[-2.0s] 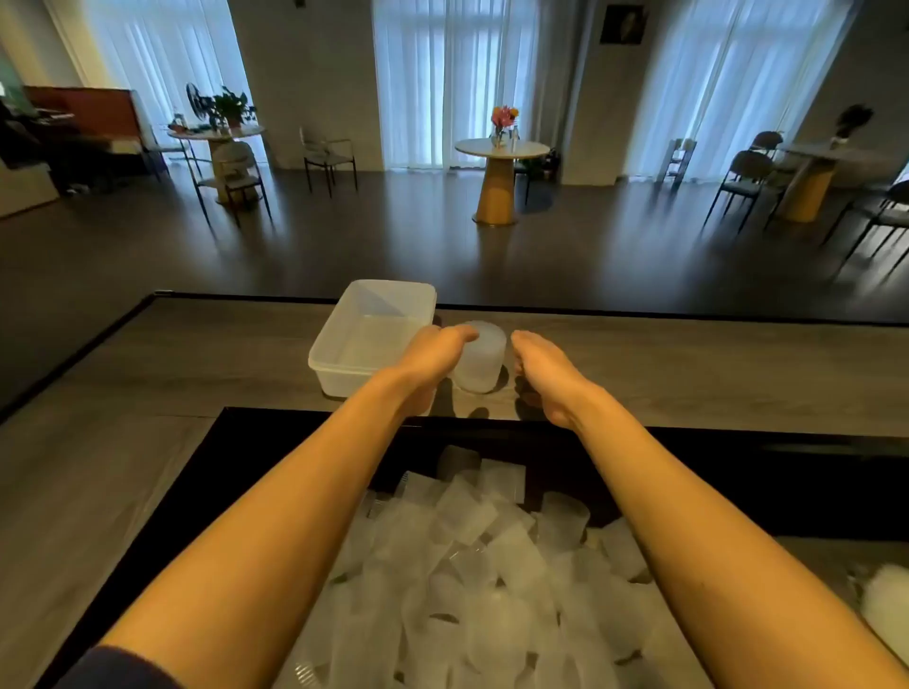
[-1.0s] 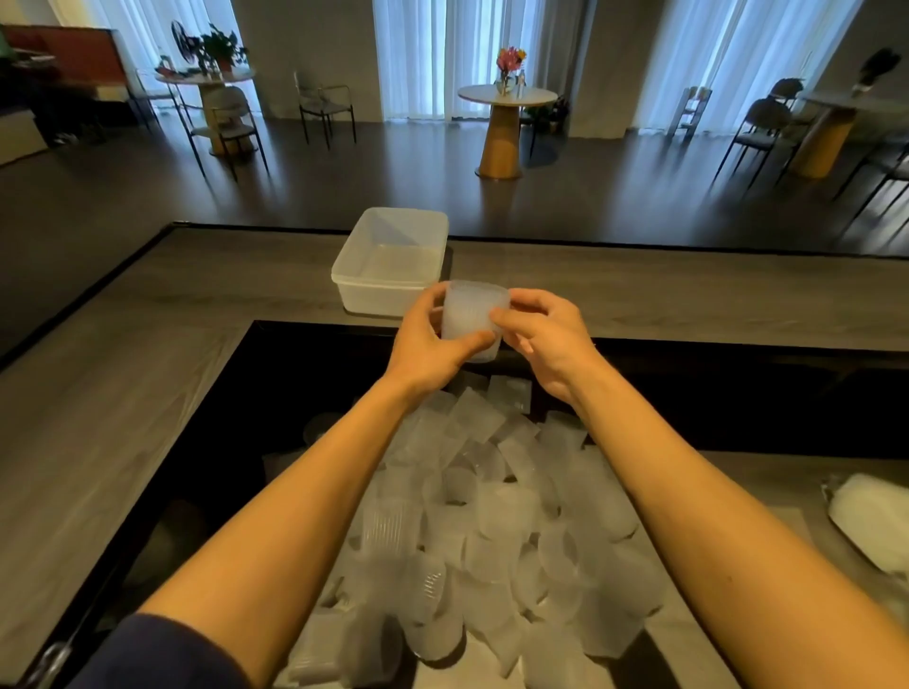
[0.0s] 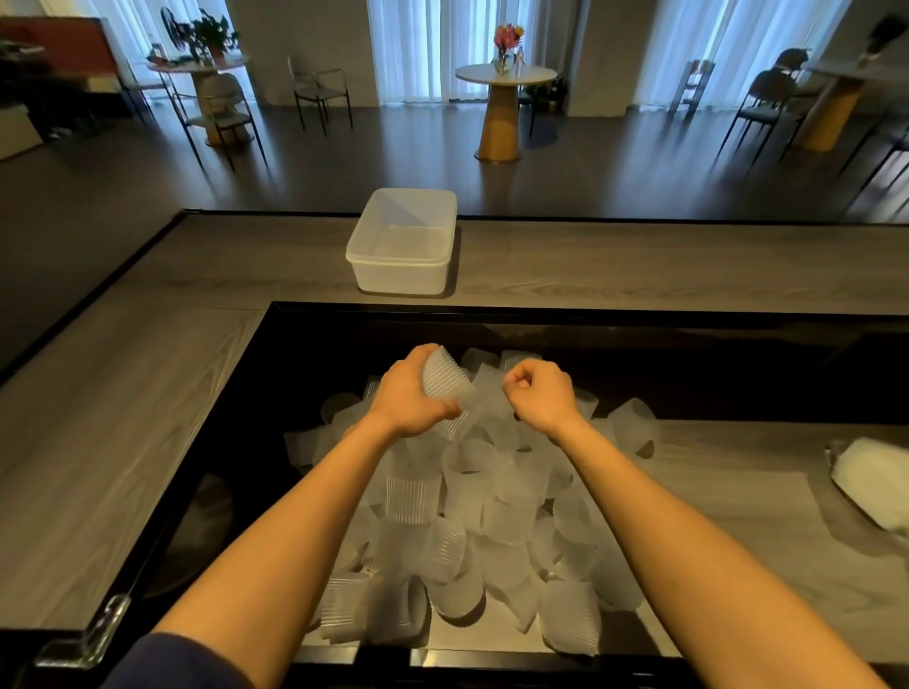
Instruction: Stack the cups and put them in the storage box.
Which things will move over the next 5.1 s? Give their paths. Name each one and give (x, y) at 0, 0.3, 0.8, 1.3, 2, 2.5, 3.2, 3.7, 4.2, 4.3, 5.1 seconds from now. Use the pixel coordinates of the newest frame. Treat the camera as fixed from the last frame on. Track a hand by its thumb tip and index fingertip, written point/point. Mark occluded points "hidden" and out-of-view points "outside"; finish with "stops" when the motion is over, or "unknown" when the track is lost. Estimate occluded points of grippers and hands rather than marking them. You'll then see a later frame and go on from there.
stack of translucent ribbed cups: (443, 376) (449, 374) (437, 365) (399, 389) (418, 387) (435, 390) (410, 405) (440, 406) (479, 393) (491, 386) (472, 408)
translucent plastic cup: (490, 389) (481, 351) (445, 362) hidden hidden hidden hidden hidden hidden hidden hidden
translucent plastic cup: hidden hidden (455, 424) (445, 412) (440, 376) (441, 389) hidden hidden hidden hidden hidden
translucent plastic cup: hidden hidden hidden hidden hidden hidden (465, 456) (471, 395) (490, 385) hidden hidden
left hand: (461, 407)/(435, 343) (463, 406)/(443, 343) (455, 399)/(431, 335) (410, 420)/(388, 361) (423, 427)/(411, 357) (445, 427)/(428, 362) (416, 448)/(399, 380) (443, 446)/(439, 375) (490, 433)/(473, 371) (502, 428)/(479, 370) (480, 450)/(457, 392)
right hand: (512, 385)/(503, 390) (508, 352)/(501, 356) (468, 369)/(456, 372) (456, 409)/(458, 387) (463, 364)/(451, 375) (460, 384)/(445, 395) (472, 446)/(466, 453) (485, 384)/(479, 383) (507, 402)/(537, 373) (523, 412)/(551, 389) (509, 469)/(552, 442)

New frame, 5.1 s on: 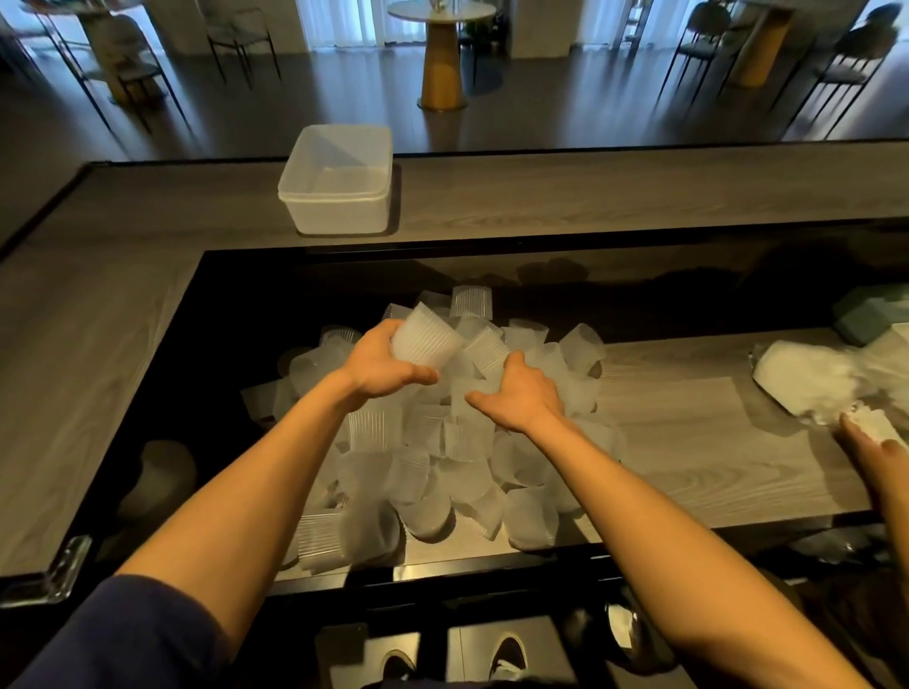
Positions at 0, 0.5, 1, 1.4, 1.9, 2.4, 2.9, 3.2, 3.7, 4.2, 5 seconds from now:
stack of translucent ribbed cups: (425, 340) (434, 343) (440, 323) (436, 323) (430, 326) (423, 324) (441, 323) (455, 321) (479, 336) (494, 358) (491, 361)
translucent plastic cup: (477, 398) (484, 318) (448, 314) hidden hidden hidden hidden hidden hidden hidden hidden
translucent plastic cup: hidden hidden hidden (491, 351) (485, 349) (486, 343) (472, 292) (465, 311) hidden hidden hidden
left hand: (435, 377)/(409, 326) (438, 382)/(426, 323) (449, 363)/(429, 305) (442, 361)/(420, 307) (436, 362)/(415, 309) (429, 362)/(408, 307) (445, 363)/(427, 308) (461, 365)/(439, 312) (481, 378)/(465, 321) (490, 399)/(479, 346) (488, 401)/(478, 345)
right hand: (464, 392)/(504, 365) (490, 319)/(505, 324) (470, 306)/(467, 314) (503, 350)/(517, 366) (493, 335)/(505, 359) (503, 324)/(504, 359) (483, 293)/(493, 307) (482, 318)/(490, 327) (550, 331)/(543, 349) (540, 411)/(570, 411) (527, 410)/(564, 383)

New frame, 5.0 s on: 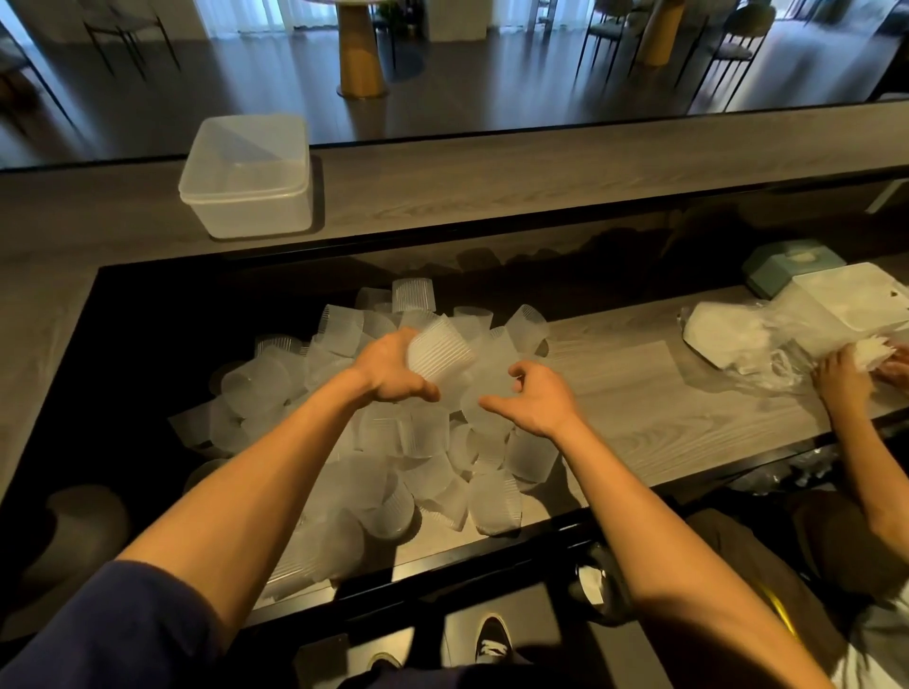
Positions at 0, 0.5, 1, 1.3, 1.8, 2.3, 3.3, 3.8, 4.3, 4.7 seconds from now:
stack of translucent ribbed cups: (438, 352) (438, 351) (451, 331) (446, 330) (436, 341) (424, 333) (392, 350) (388, 363) (385, 361) (379, 359)
translucent plastic cup: (490, 408) (484, 337) hidden hidden hidden hidden hidden hidden hidden hidden
translucent plastic cup: hidden hidden hidden (504, 353) (497, 349) (451, 302) hidden hidden hidden hidden
translucent plastic cup: hidden hidden hidden hidden hidden hidden hidden hidden (275, 374) (287, 323)
left hand: (438, 393)/(423, 338) (427, 393)/(430, 329) (448, 376)/(437, 315) (441, 373)/(427, 313) (430, 382)/(417, 323) (425, 377)/(405, 318) (343, 412)/(266, 392) (357, 420)/(291, 386) (342, 395)/(282, 376) (277, 295)/(264, 317)
right hand: (478, 398)/(512, 365) (489, 327)/(502, 312) (519, 309)/(528, 303) (492, 359)/(526, 326) (481, 355)/(509, 323) (458, 300)/(478, 287) (369, 356)/(397, 316) (372, 367)/(387, 325) (372, 364)/(385, 325) (361, 378)/(372, 332)

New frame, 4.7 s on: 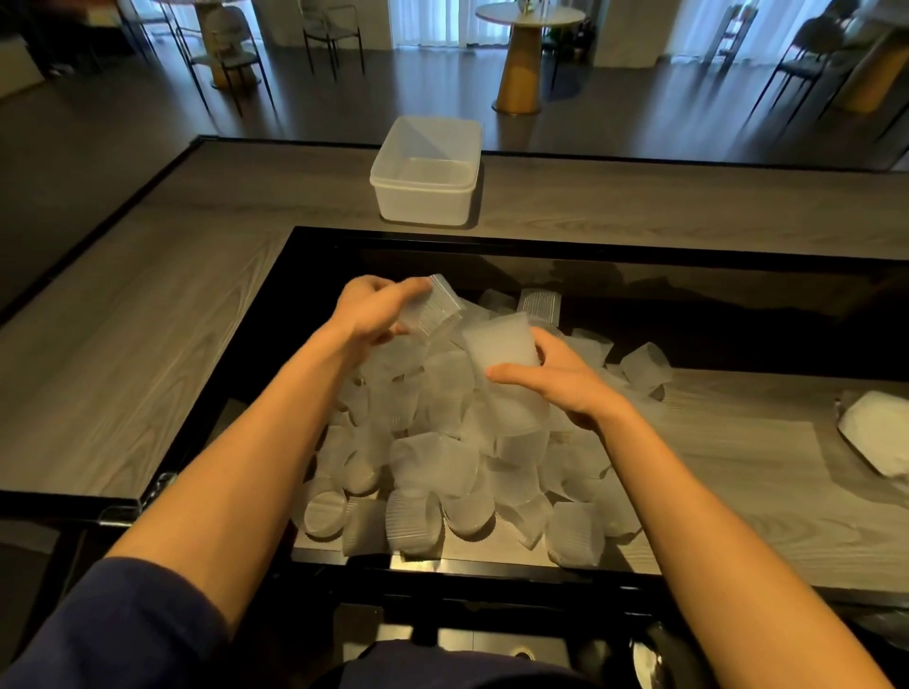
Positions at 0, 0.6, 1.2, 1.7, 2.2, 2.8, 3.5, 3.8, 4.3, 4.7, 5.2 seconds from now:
stack of translucent ribbed cups: (504, 358) (488, 355) (488, 351) (469, 365) (457, 392) (449, 419) (426, 409) (420, 396) (429, 382) (433, 391) (430, 401)
translucent plastic cup: (432, 305) (464, 322) (480, 335) hidden hidden hidden hidden hidden hidden hidden hidden
translucent plastic cup: (365, 526) (365, 526) (365, 526) (365, 526) (366, 549) (366, 555) (368, 379) (398, 399) (415, 378) hidden hidden
translucent plastic cup: hidden hidden hidden hidden (322, 524) (322, 524) (322, 524) (322, 524) (322, 524) (322, 524) (321, 505)
left hand: (432, 278)/(412, 296) (465, 298)/(429, 287) (481, 334)/(447, 312) (358, 385)/(352, 420) (370, 493)/(306, 535) (362, 527)/(337, 539) (356, 362)/(352, 362) (387, 379)/(361, 352) (412, 374)/(382, 345) (339, 410)/(328, 414) (351, 517)/(289, 495)
right hand: (486, 371)/(502, 332) (468, 384)/(493, 340) (465, 381)/(491, 341) (450, 377)/(474, 340) (437, 401)/(455, 361) (433, 438)/(446, 390) (417, 444)/(429, 386) (418, 445)/(428, 380) (416, 417)/(432, 364) (419, 412)/(434, 363) (419, 422)/(432, 374)

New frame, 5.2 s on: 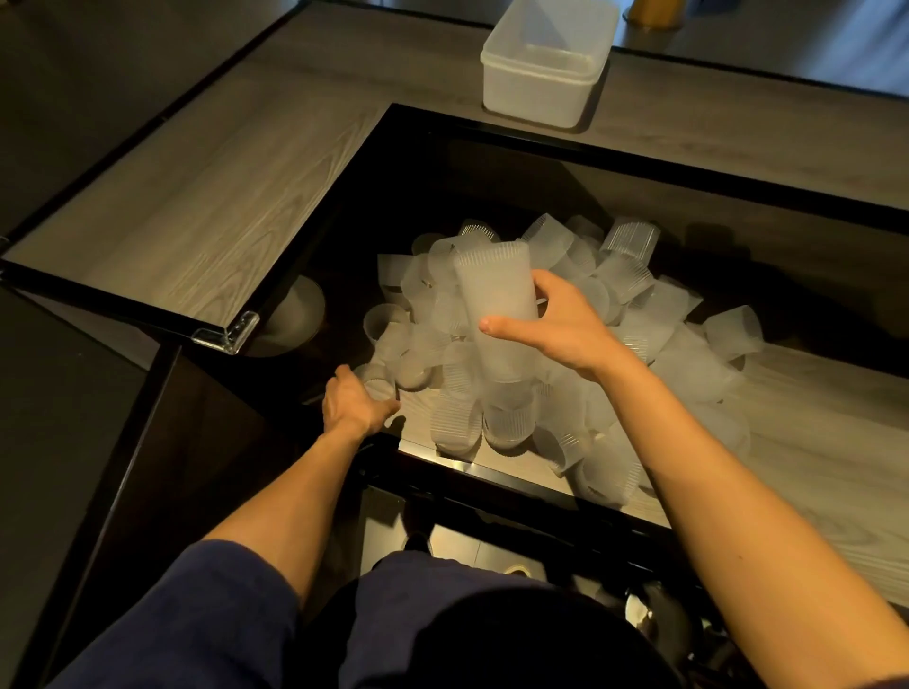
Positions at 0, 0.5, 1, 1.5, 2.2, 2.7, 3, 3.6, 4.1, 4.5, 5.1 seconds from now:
stack of translucent ribbed cups: (498, 304) (496, 300) (478, 298) (522, 285) (567, 307) (569, 307) (568, 307) (548, 314) (556, 318) (566, 321) (578, 315)
translucent plastic cup: (374, 385) (362, 358) (410, 251) (514, 261) hidden hidden hidden hidden hidden hidden hidden
translucent plastic cup: hidden hidden hidden hidden (469, 364) (468, 354) (472, 319) (507, 282) (538, 297) hidden hidden
left hand: (398, 404)/(346, 372) (365, 351)/(339, 348) (387, 240)/(376, 243) (499, 252)/(486, 238) (493, 381)/(457, 326) (482, 365)/(453, 323) (472, 323)/(447, 294) (510, 276)/(503, 246) (532, 313)/(503, 283) (522, 391)/(499, 350) (521, 373)/(491, 342)
right hand: (485, 321)/(505, 279) (481, 317)/(499, 275) (475, 341)/(486, 288) (505, 323)/(530, 272) (549, 337)/(579, 303) (551, 338)/(582, 301) (550, 337)/(580, 300) (535, 356)/(551, 295) (541, 362)/(567, 311) (552, 365)/(579, 318) (564, 358)/(591, 314)

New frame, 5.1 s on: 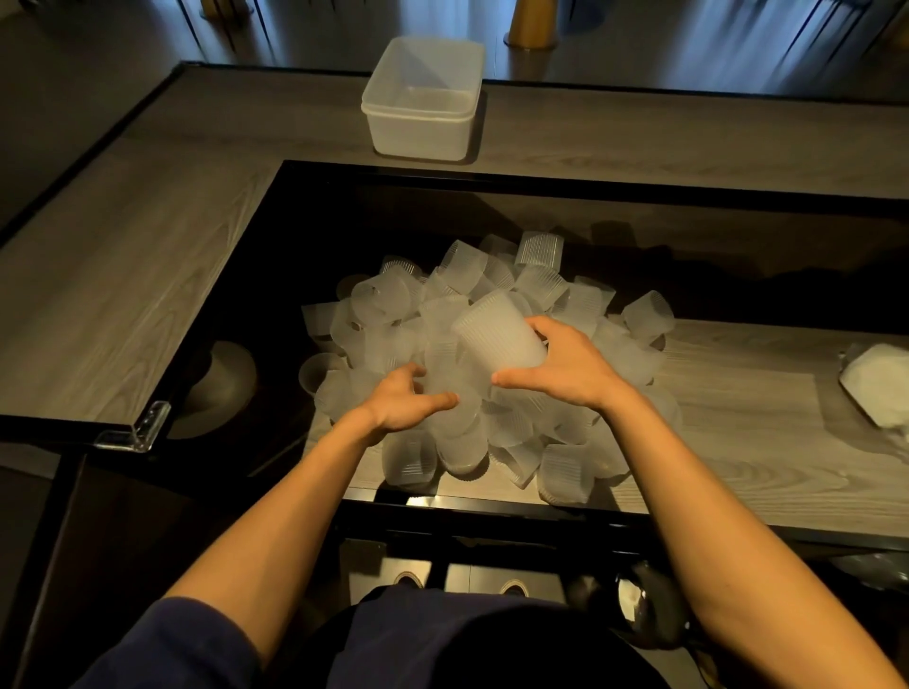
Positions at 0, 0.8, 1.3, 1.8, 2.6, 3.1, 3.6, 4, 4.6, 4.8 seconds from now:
stack of translucent ribbed cups: (500, 334) (487, 340) (484, 336) (482, 342) (478, 346) (467, 365) stops
translucent plastic cup: (447, 398) (447, 320) (466, 321) hidden hidden hidden hidden hidden hidden hidden
translucent plastic cup: hidden hidden (415, 417) (415, 428) (399, 407) (414, 351) (442, 350) hidden hidden hidden
translucent plastic cup: (409, 459) (409, 459) (409, 459) (409, 459) (409, 459) (409, 459) (409, 459) (417, 469) (406, 473) (374, 426)
left hand: (459, 399)/(428, 373) (455, 300)/(435, 298) (464, 331)/(446, 306) (435, 450)/(418, 420) (405, 417)/(402, 372) (409, 337)/(395, 308) (423, 330)/(428, 338) (425, 466)/(405, 451) (415, 482)/(391, 444) (376, 425)/(361, 415)
right hand: (494, 377)/(512, 330) (487, 380)/(494, 321) (475, 382)/(492, 324) (475, 387)/(503, 339) (475, 394)/(494, 345) (475, 409)/(470, 349) (471, 406)/(475, 352) (469, 406)/(478, 351) (480, 408)/(484, 355) (476, 404)/(479, 351)

